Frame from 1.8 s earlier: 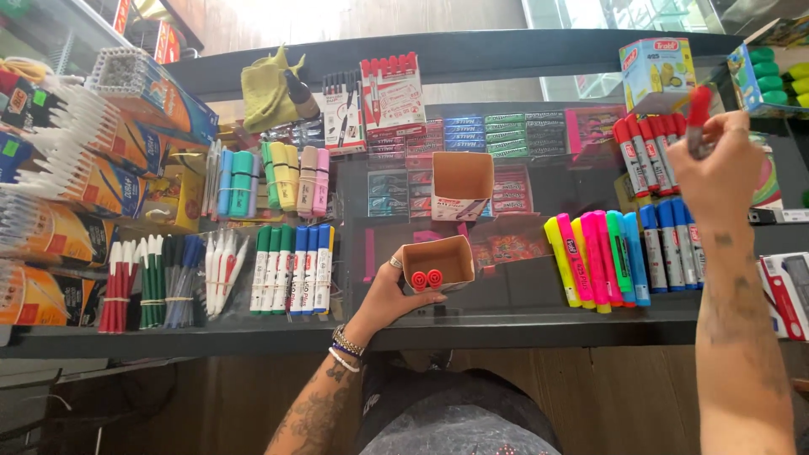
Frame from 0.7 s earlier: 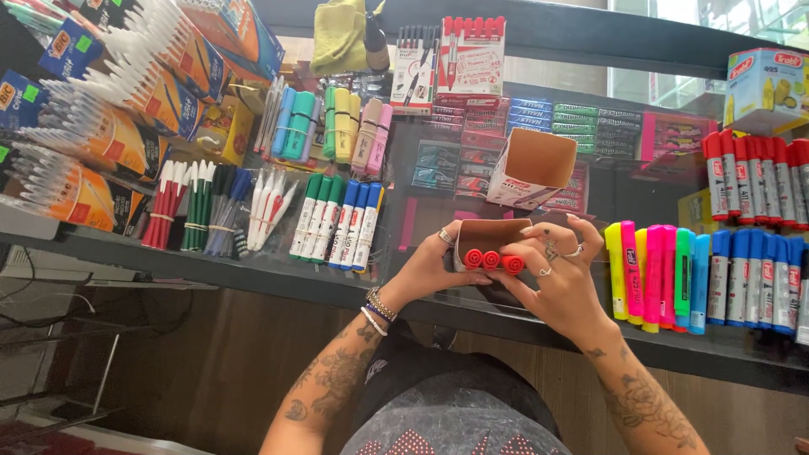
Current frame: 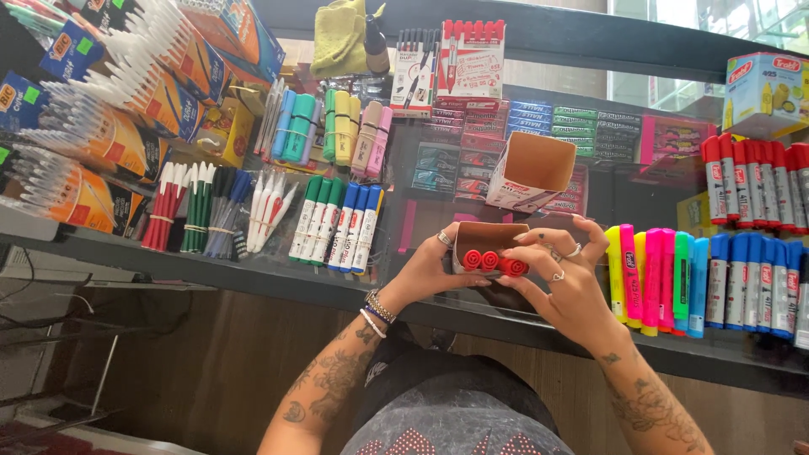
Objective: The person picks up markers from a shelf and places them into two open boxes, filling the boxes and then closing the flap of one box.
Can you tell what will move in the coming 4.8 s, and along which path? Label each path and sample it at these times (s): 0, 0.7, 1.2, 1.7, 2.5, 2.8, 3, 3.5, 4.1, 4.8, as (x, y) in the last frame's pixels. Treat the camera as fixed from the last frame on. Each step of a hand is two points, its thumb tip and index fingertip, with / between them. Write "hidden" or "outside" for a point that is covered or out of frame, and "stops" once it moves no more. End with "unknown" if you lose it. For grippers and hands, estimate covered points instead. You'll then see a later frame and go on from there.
white cardboard marker box: (488, 248) (490, 250) (490, 247) (491, 246) (496, 245) (495, 244) (495, 244) (495, 243) (502, 243) (507, 248)
red-capped marker: (513, 265) (506, 264) (507, 264) (506, 262) (509, 263) (506, 261) (507, 261) (504, 261) (502, 266) (496, 265)
left hand: (489, 285)/(485, 233) (493, 289)/(489, 238) (490, 286)/(486, 235) (489, 281)/(466, 215) (497, 272)/(497, 241) (488, 269)/(494, 233) (487, 270)/(496, 233) (499, 269)/(508, 234) (513, 270)/(504, 254) (504, 277)/(501, 257)
right hand: (503, 275)/(506, 252) (496, 279)/(506, 258) (495, 275)/(508, 272) (497, 274)/(505, 272) (499, 273)/(510, 272) (499, 272)/(509, 270) (500, 273)/(510, 272) (498, 272)/(509, 271) (504, 272)/(510, 272) (580, 251)/(597, 226)

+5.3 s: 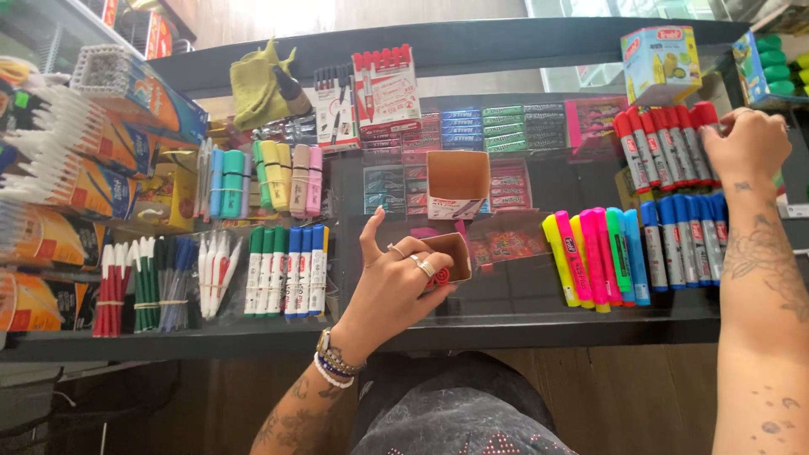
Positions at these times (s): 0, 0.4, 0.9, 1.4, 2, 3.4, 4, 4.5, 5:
red-capped marker: (710, 136) (737, 111) (473, 280) (443, 276) (438, 276) (445, 276) (447, 273) (444, 277) (439, 277)
red-capped marker: hidden hidden hidden hidden hidden hidden hidden (647, 133) (585, 164)
left hand: (453, 283)/(446, 267) (458, 281)/(444, 262) (447, 281)/(438, 260) (446, 276)/(436, 256) (445, 275)/(433, 258) (449, 282)/(437, 257) (449, 283)/(433, 253) (433, 289)/(409, 250) (423, 288)/(416, 254)
right hand: (706, 125)/(723, 122) (729, 102)/(738, 109) (479, 289)/(492, 273) (442, 275)/(452, 262) (449, 285)/(447, 262) (454, 283)/(449, 265) (528, 247)/(551, 198) (616, 147)/(633, 132) (576, 174)/(583, 159)

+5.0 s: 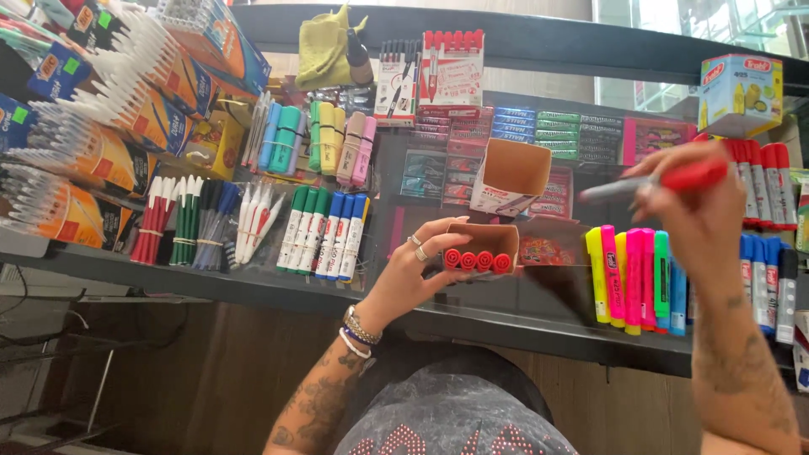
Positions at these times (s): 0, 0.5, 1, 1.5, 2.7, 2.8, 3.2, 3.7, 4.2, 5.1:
white cardboard marker box: (482, 248) (479, 247) (481, 246) (483, 245) (499, 248) (498, 247) (500, 242) (490, 233) stops
red-capped marker: (484, 260) (490, 264) (491, 261) (490, 260) (489, 263) (490, 262) (489, 258) (492, 251) (494, 250) (493, 243)
red-capped marker: (502, 263) (507, 268) (510, 263) (512, 262) (520, 267) (519, 265) (515, 257) hidden hidden hidden
red-capped marker: (657, 182) (525, 277) (526, 275) (530, 273) (533, 279) (532, 278) (620, 271) (522, 245) (522, 235) (514, 239)
left hand: (465, 275)/(467, 240) (465, 275)/(457, 258) (465, 274)/(445, 259) (463, 273)/(450, 256) (498, 275)/(486, 254) (498, 274)/(486, 254) (501, 273)/(490, 257) (494, 265)/(476, 246) (493, 259)/(487, 241) (492, 258)/(483, 240)
right hand: (644, 191)/(658, 176) (499, 287)/(495, 256) (506, 279)/(496, 257) (502, 283)/(499, 258) (509, 286)/(506, 264) (512, 286)/(508, 260) (630, 281)/(611, 262) (506, 255)/(526, 234) (496, 241)/(519, 233) (496, 250)/(503, 241)

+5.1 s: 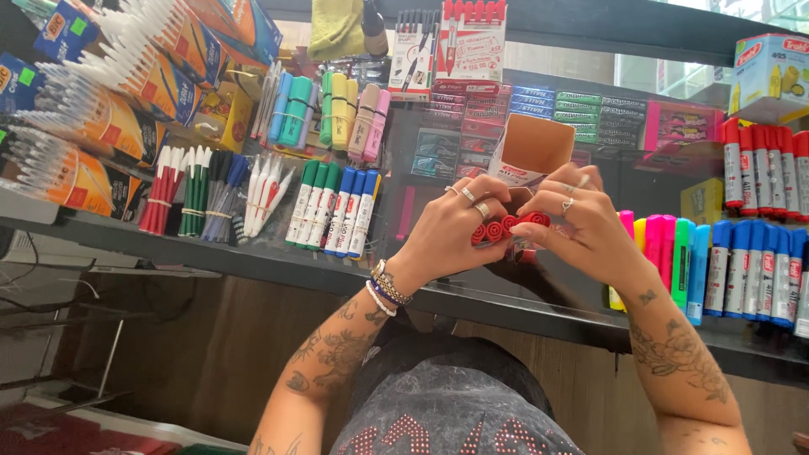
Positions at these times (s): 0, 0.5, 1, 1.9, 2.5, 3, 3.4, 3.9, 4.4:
red-capped marker: (509, 225) (507, 224) (511, 229) (513, 230) (524, 233) (522, 232) (523, 232) (525, 232) hidden
red-capped marker: (533, 221) (530, 220) (534, 209) (517, 199) (531, 202) (527, 196) (504, 202) (491, 203) hidden
left hand: (508, 241)/(499, 222) (509, 238)/(496, 224) (512, 245)/(493, 226) (500, 252)/(494, 216) (498, 250)/(488, 225) (497, 252)/(491, 225) (497, 250)/(484, 226) (496, 251)/(486, 226) (492, 249)/(500, 205)
right hand: (514, 232)/(522, 223) (509, 232)/(511, 220) (521, 224)/(517, 202) (504, 247)/(511, 221) (516, 245)/(528, 223) (500, 256)/(514, 223) (484, 249)/(503, 226) (487, 246)/(507, 225) (468, 249)/(492, 228)

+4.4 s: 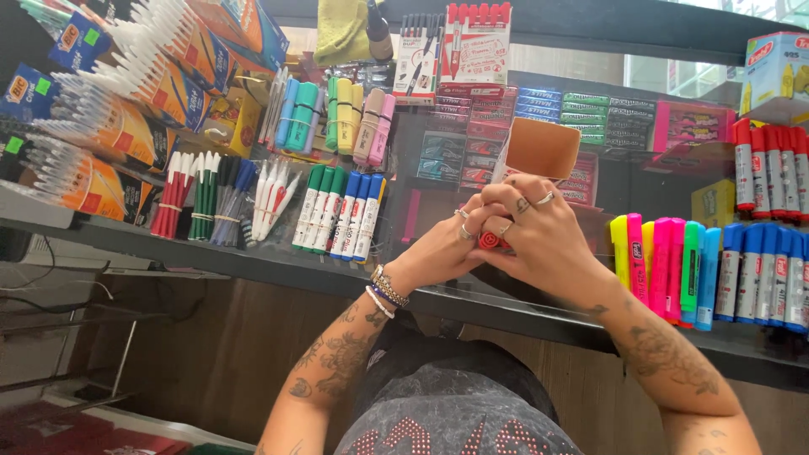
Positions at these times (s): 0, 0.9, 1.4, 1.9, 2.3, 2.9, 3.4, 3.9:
white cardboard marker box: (503, 227) (503, 228) (502, 231) (503, 230) (521, 228) (511, 223) (522, 238) (504, 233)
red-capped marker: hidden hidden hidden hidden (529, 232) (525, 236) (543, 253) (532, 244)
red-capped marker: hidden hidden hidden hidden (547, 234) (542, 237) (557, 254) (547, 242)
red-capped marker: hidden hidden hidden hidden (536, 203) (541, 218) (552, 239) (542, 226)
bunch of red-capped markers: hidden hidden hidden hidden (774, 165) (774, 165) (762, 158) (739, 150)
left hand: (497, 251)/(504, 208) (496, 255)/(500, 210) (496, 254)/(503, 214) (497, 251)/(503, 206) (505, 251)/(521, 199) (486, 245)/(510, 209) (494, 257)/(529, 212) (483, 258)/(500, 205)
right hand: (471, 252)/(496, 232) (474, 253)/(501, 235) (481, 254)/(500, 237) (483, 259)/(493, 219) (514, 269)/(561, 201) (662, 242)/(718, 187) (721, 180)/(806, 161) (743, 169)/(791, 147)

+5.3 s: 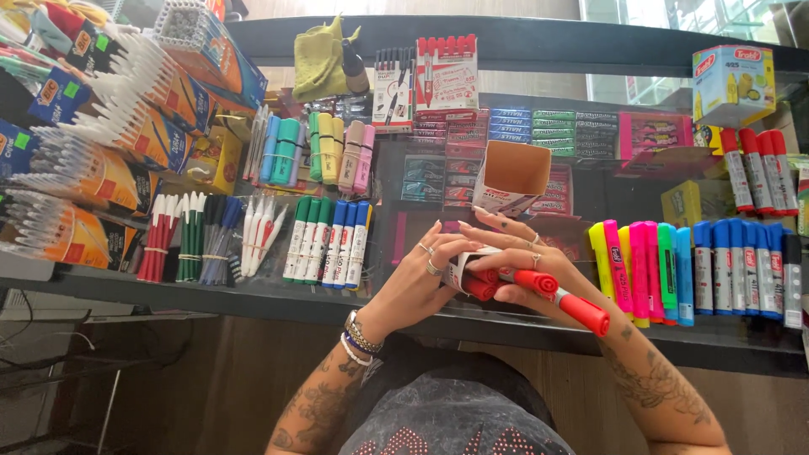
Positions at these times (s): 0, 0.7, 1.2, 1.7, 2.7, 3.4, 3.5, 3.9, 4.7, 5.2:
white cardboard marker box: (470, 269) (471, 253) (474, 253) (465, 252) (465, 261) (455, 252) (458, 252) (460, 254) (452, 255) (445, 254)
bunch of red-capped markers: (546, 289) (510, 279) (504, 279) (489, 274) (480, 282) (486, 271) (485, 273) (480, 278) (482, 268) (470, 268)
bunch of red-capped markers: (761, 169) (761, 169) (761, 169) (761, 169) (761, 169) (761, 169) (761, 169) (761, 169) (761, 156) (759, 146)
left hand: (472, 288)/(475, 249) (465, 275)/(468, 250) (468, 279)/(459, 249) (438, 255)/(465, 245) (456, 284)/(475, 242) (444, 273)/(457, 233) (451, 274)/(462, 234) (450, 276)/(460, 237) (448, 269)/(459, 236) (440, 274)/(451, 237)
right hand: (490, 306)/(471, 275) (496, 326)/(492, 232) (511, 302)/(515, 272) (642, 362)/(651, 325) (475, 292)/(474, 269) (523, 293)/(517, 265) (515, 288)/(505, 273) (513, 299)/(499, 278) (731, 167)/(742, 160) (718, 172)/(737, 170)

